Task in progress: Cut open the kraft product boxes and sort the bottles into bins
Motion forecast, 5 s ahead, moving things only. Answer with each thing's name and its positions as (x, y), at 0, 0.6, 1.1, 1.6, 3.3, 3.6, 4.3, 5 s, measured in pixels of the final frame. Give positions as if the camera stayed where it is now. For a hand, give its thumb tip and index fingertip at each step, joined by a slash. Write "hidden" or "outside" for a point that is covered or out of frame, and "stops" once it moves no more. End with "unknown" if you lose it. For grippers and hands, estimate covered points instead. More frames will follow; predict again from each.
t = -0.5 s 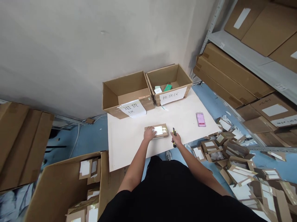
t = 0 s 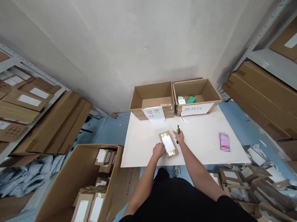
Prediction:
small taped kraft box: (168, 144) (170, 146) (174, 147) (167, 146) (177, 148) (171, 147) (168, 140) (168, 142)
yellow and black utility knife: (178, 133) (183, 137) (190, 149) (184, 152) (184, 137) (181, 147) (179, 146) (177, 145)
left hand: (163, 147)/(164, 146) (169, 150)/(167, 141) (170, 152)/(168, 144) (171, 152)/(170, 142) (175, 150)/(175, 140) (167, 148)/(167, 139) (164, 147)/(158, 140) (166, 147)/(166, 140)
right hand: (174, 130)/(178, 132) (178, 138)/(183, 138) (186, 144)/(189, 150) (180, 144)/(181, 150) (180, 136)/(183, 137) (177, 142)/(179, 144) unknown

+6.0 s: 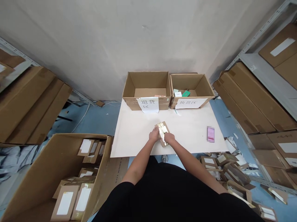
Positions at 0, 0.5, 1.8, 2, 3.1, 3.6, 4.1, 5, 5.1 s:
small taped kraft box: (163, 133) (164, 133) (162, 130) (162, 129) (161, 131) stops
yellow and black utility knife: (165, 138) (175, 147) (178, 133) (178, 133) (178, 140) (178, 145) (177, 138) (176, 126) (177, 133)
left hand: (162, 139)/(160, 128) (162, 138)/(159, 127) (162, 135)/(162, 126) (163, 135)/(162, 126) (161, 136)/(162, 127) (162, 133)/(161, 127) (155, 136)/(154, 135) (160, 134)/(157, 129) (160, 134)/(158, 128)
right hand: (165, 141)/(165, 136) (173, 148)/(173, 146) (175, 129)/(175, 133) (174, 130)/(175, 134) (174, 135)/(174, 139) (177, 137)/(175, 142) unknown

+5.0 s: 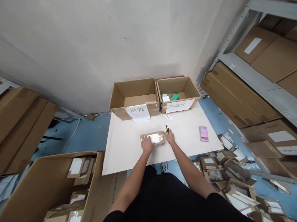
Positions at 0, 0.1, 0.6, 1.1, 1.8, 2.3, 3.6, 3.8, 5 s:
small taped kraft box: (153, 139) (152, 138) (152, 138) (152, 138) (153, 139) (154, 139) (156, 137) (158, 140) (138, 136)
yellow and black utility knife: (168, 131) (169, 139) (168, 137) (174, 151) (173, 135) stops
translucent white wrapping: hidden hidden hidden hidden hidden hidden (155, 138) (155, 138) (142, 141)
left hand: (154, 142)/(150, 136) (154, 142)/(150, 136) (154, 141)/(150, 135) (152, 141)/(150, 137) (151, 140)/(146, 137) (147, 138)/(147, 142) (156, 143)/(155, 144) (159, 150)/(157, 149) (138, 150)/(136, 149)
right hand: (164, 132)/(167, 133) (167, 133)/(168, 137) (163, 135)/(167, 139) (172, 145)/(171, 150) (161, 147)/(157, 140) (158, 140)/(159, 133) (161, 136)/(156, 127) (160, 133)/(157, 126) (139, 141)/(136, 132)

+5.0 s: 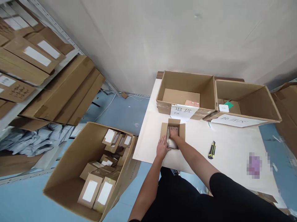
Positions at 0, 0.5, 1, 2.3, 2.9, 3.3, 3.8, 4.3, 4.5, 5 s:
small taped kraft box: (173, 135) (174, 129) (159, 130) stops
translucent white wrapping: (172, 139) (172, 133) (182, 137) (183, 136) (174, 135) stops
flat yellow and pink product pack: hidden (172, 133) (180, 138) (184, 139) (187, 143) (193, 127) (198, 119) (199, 116) (198, 110) (196, 110)
left hand: (170, 149)/(168, 147) (167, 143)/(167, 141) (152, 142)/(153, 141) (179, 144)/(179, 139) (187, 146)/(187, 144) (200, 138)/(195, 130) (234, 147)/(226, 133) (225, 140)/(218, 126) (221, 134)/(214, 120) (200, 121)/(197, 109)
right hand: (170, 138)/(169, 128) (176, 133)/(173, 132) (186, 138)/(188, 129) (186, 154)/(184, 143) (193, 149)/(192, 141) (214, 140)/(209, 131) (232, 148)/(226, 132) (235, 143)/(227, 129) (225, 135)/(222, 121) (217, 124)/(216, 112)

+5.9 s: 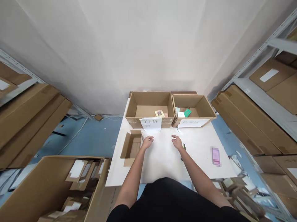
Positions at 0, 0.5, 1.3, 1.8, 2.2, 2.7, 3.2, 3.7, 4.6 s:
small taped kraft box: (132, 147) (132, 147) (133, 147) (139, 149) (145, 146) (174, 138) (250, 183) outside hidden
translucent white wrapping: (160, 153) (160, 153) (163, 145) (136, 147) (143, 145) (173, 140) (250, 185) outside hidden
left hand: (153, 138)/(153, 137) (157, 162)/(155, 154) (135, 158)/(134, 154) (140, 169)/(141, 161) (140, 163)/(141, 160) (167, 157)/(166, 156) (240, 193)/(238, 192) outside (244, 180)/(250, 173)
right hand: (172, 139)/(170, 136) (175, 168)/(171, 160) (164, 153)/(165, 151) (138, 160)/(137, 157) (150, 164)/(148, 159) (178, 161)/(177, 159) (252, 209)/(250, 206) outside (269, 187)/(271, 178)

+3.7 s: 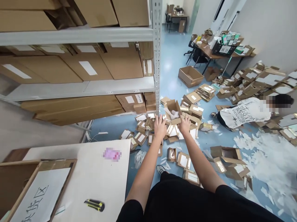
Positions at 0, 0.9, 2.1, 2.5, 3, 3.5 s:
left hand: (164, 126)/(166, 119) (104, 186)/(98, 178) unknown
right hand: (180, 124)/(179, 117) (113, 162)/(105, 158) unknown

